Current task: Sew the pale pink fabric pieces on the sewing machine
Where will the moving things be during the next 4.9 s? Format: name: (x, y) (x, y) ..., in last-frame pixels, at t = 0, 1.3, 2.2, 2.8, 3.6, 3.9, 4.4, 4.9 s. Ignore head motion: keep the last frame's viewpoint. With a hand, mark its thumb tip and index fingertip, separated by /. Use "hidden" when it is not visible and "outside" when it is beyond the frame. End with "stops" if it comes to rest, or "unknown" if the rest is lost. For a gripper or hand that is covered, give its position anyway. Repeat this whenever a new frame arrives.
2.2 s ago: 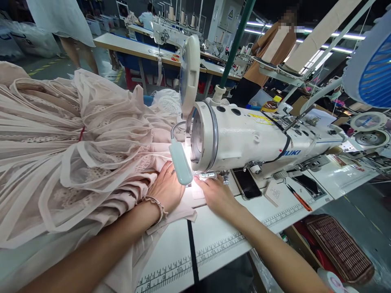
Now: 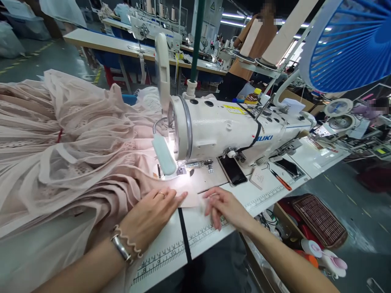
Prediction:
small pale pink fabric piece: (188, 194) (190, 185) (187, 185) (184, 188) (188, 184) (189, 183) (188, 181) (186, 179)
left hand: (164, 206)/(186, 194) (179, 196)/(184, 184) (174, 197)/(185, 184) (176, 191)/(182, 188) (179, 192)/(187, 181) (179, 193)/(188, 182) (177, 190)/(186, 180) (176, 189)/(186, 179)
right hand: (212, 194)/(210, 198) (204, 186)/(201, 192) (190, 176)/(192, 183) (192, 183)/(180, 179) (197, 181)/(185, 179) (199, 181)/(185, 179) stops

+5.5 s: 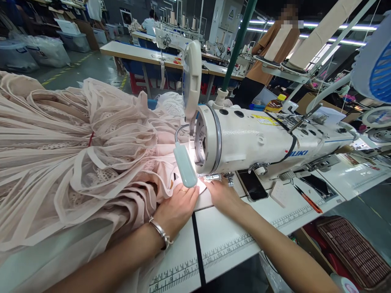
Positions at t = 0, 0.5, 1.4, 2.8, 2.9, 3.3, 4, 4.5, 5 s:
small pale pink fabric piece: (200, 187) (196, 189) (198, 189) (196, 192) (196, 192) (199, 191) (204, 192) (201, 193) (200, 196)
left hand: (187, 195)/(196, 188) (183, 190)/(191, 190) (190, 195)/(192, 201) (192, 195)/(195, 183) (192, 195)/(193, 184) (194, 196)/(189, 188) (189, 182)/(191, 182) stops
right hand: (213, 188)/(200, 187) (215, 192)/(198, 188) (213, 193)/(199, 196) (214, 194)/(197, 187) (215, 194)/(197, 186) (215, 191)/(198, 186) (216, 189)/(204, 189) (214, 190)/(202, 182) (218, 191)/(200, 183)

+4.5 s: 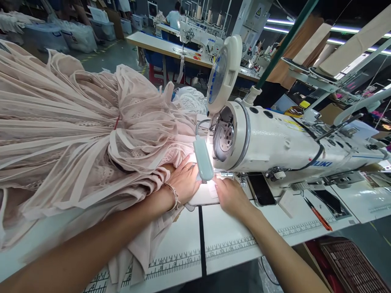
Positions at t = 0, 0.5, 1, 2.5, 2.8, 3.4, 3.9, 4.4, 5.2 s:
left hand: (199, 178)/(199, 178) (198, 178)/(199, 177) (199, 177)/(201, 174) (199, 176)/(200, 174) (186, 170)/(186, 177) unknown
right hand: (222, 188)/(210, 179) (225, 190)/(209, 179) (226, 190)/(209, 178) (217, 186)/(209, 181) (224, 185)/(214, 181) (199, 201)/(200, 208) (190, 233)/(196, 235) (269, 198)/(269, 200) (224, 203)/(223, 208)

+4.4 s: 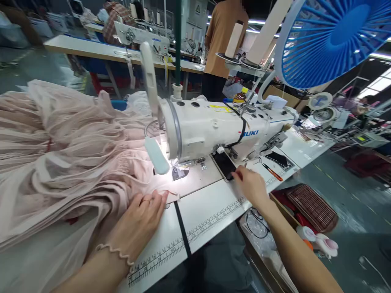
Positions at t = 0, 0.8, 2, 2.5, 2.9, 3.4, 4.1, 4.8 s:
small pale pink fabric piece: hidden (186, 186) (180, 183) (180, 183) (182, 182) (183, 181) stops
left hand: (150, 209)/(166, 194) (162, 201)/(170, 192) (170, 196)/(181, 185) (171, 192)/(178, 182) (175, 191)/(182, 182) (175, 189)/(182, 180) stops
right hand: (233, 173)/(234, 174) (196, 190)/(197, 194) (185, 176)/(186, 182) (182, 183)/(179, 181) (190, 178)/(180, 179) stops

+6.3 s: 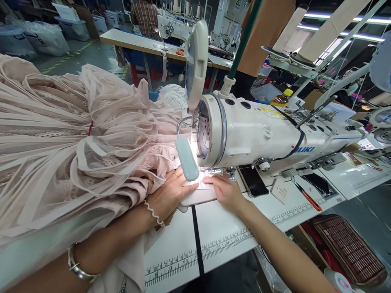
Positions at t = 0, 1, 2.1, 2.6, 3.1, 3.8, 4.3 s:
right hand: (217, 182)/(202, 182) (212, 189)/(200, 192) (213, 187)/(198, 184) (213, 187)/(198, 179) (214, 183)/(204, 178) (216, 185)/(201, 177) (217, 186)/(200, 177)

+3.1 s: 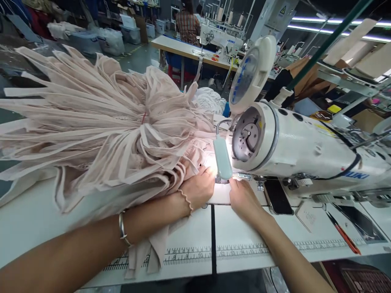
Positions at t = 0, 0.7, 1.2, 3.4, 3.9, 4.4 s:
tied bundle of pale pink fabric pieces: (140, 127) (140, 127) (140, 127) (140, 127) (140, 135) (139, 148)
small pale pink fabric piece: (223, 179) (223, 190) (223, 190) hidden hidden hidden
left hand: (213, 183)/(212, 186) (213, 178)/(215, 173) (212, 178)/(214, 176) unknown
right hand: (234, 189)/(223, 181) (237, 191)/(222, 179) (237, 192)/(221, 179) (182, 223)/(186, 198) (201, 210)/(204, 210) (224, 206)/(229, 210)

